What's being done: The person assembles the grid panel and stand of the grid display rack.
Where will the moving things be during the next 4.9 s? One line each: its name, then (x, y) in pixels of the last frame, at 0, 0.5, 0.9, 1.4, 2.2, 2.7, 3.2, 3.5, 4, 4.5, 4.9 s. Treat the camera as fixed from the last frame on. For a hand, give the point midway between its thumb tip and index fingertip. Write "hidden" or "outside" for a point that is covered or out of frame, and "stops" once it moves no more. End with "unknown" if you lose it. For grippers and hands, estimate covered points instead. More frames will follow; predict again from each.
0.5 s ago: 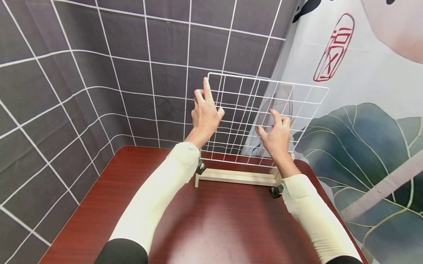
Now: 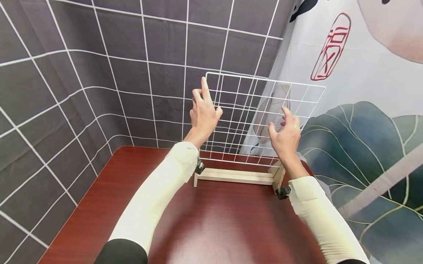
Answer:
white wire grid panel: (253, 123) (253, 123) (253, 123) (253, 124) (250, 127) (249, 131) (249, 133) (248, 135) (247, 136) (246, 138) (246, 139)
left hand: (213, 92) (213, 92) (213, 92) (213, 92) (211, 97) (210, 102) (211, 105) (211, 107) (210, 109) (209, 112) (209, 114)
right hand: (281, 114) (303, 109) (311, 105) (311, 104) (309, 107) (307, 111) (305, 115) (305, 117) (303, 119) (301, 121) (300, 124)

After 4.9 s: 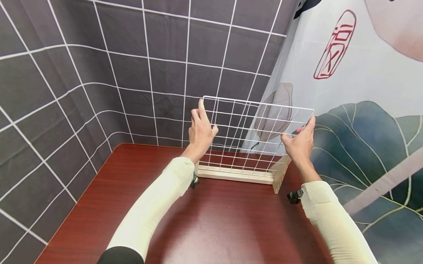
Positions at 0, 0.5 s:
right hand: (302, 123) (295, 130)

